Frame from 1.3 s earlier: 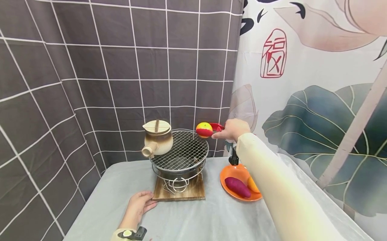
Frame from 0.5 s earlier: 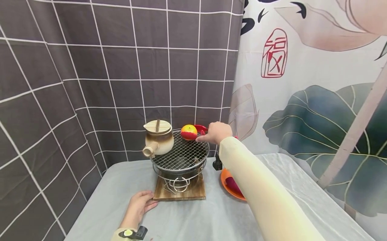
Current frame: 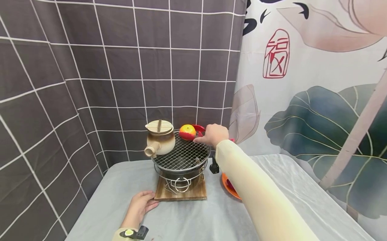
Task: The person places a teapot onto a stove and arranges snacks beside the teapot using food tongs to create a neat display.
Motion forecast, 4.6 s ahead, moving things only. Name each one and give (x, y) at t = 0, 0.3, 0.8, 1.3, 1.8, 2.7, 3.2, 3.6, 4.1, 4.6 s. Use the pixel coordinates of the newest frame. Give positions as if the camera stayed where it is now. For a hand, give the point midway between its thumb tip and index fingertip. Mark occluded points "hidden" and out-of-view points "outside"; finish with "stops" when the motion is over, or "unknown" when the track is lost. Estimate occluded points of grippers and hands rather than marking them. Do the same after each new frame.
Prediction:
red food tongs: (204, 134) (203, 135) (202, 135) (202, 136) (205, 135) (224, 139) (236, 144) (246, 150) (256, 158) (266, 166)
right hand: (204, 141) (202, 142) (202, 142) (203, 141) (206, 140) (226, 144) (237, 149) (246, 155) (257, 163) (267, 171)

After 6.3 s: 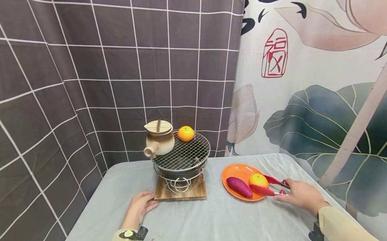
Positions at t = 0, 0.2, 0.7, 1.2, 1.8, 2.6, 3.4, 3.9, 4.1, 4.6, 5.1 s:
red food tongs: (282, 189) (282, 188) (282, 183) (278, 176) (273, 166) (261, 156) (250, 149) (243, 145) (239, 144) (232, 144) (226, 144)
orange: (258, 183) (259, 182) (258, 177) (254, 170) (249, 162) (238, 151) (228, 145) (221, 142) (218, 141) (211, 141) (205, 142)
right hand: (284, 193) (284, 193) (284, 186) (280, 178) (273, 170) (261, 159) (250, 153) (243, 150) (240, 148) (233, 148) (226, 147)

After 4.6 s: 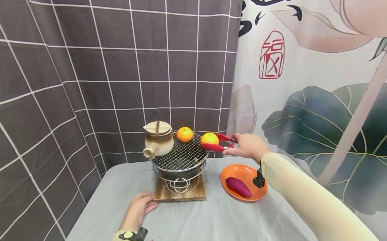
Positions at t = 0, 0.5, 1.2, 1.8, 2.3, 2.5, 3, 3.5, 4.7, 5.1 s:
red food tongs: (231, 144) (225, 144) (220, 144) (220, 144) (220, 144) (220, 144) (221, 144) (226, 144) (255, 159) (260, 169)
orange: (210, 141) (204, 142) (200, 143) stops
right hand: (231, 148) (225, 147) (221, 147) (221, 148) (222, 148) (222, 148) (222, 148) (226, 149) (255, 164) (262, 174)

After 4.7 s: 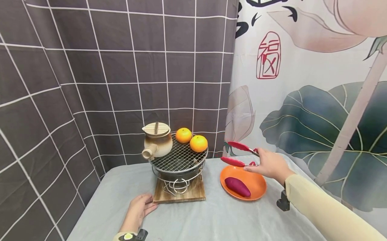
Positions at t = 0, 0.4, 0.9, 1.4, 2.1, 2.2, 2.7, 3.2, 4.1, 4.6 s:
red food tongs: (253, 159) (259, 168) (263, 178) (266, 186) (263, 188) (263, 188) (262, 188) (263, 181) (261, 163) (255, 155)
purple sweet potato: (238, 187) (238, 187) (238, 187) (238, 187) (238, 187) (237, 187) (237, 187) (237, 180) (234, 161) (227, 153)
right hand: (253, 163) (260, 174) (264, 182) (267, 189) (264, 191) (264, 192) (263, 192) (264, 186) (261, 170) (255, 160)

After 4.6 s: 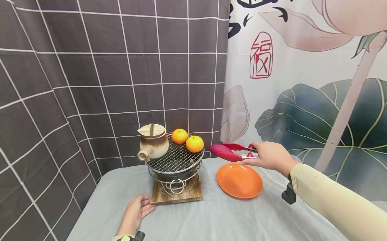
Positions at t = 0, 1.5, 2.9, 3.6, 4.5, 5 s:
red food tongs: (250, 153) (211, 142) (200, 149) (200, 149) (199, 148) (201, 143)
purple sweet potato: (223, 152) (183, 148) (174, 155) stops
right hand: (250, 158) (212, 145) (202, 155) (201, 155) (201, 153) (202, 146)

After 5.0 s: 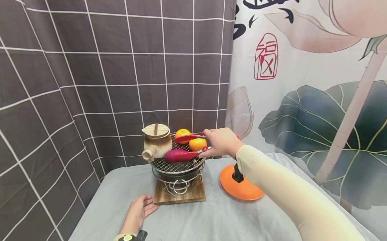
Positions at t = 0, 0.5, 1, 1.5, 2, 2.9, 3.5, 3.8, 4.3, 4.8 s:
red food tongs: (205, 143) (215, 135) (235, 130) (257, 131) (272, 141) (283, 167) (285, 179) stops
right hand: (205, 147) (216, 140) (234, 134) (256, 135) (272, 145) (284, 171) (285, 184) stops

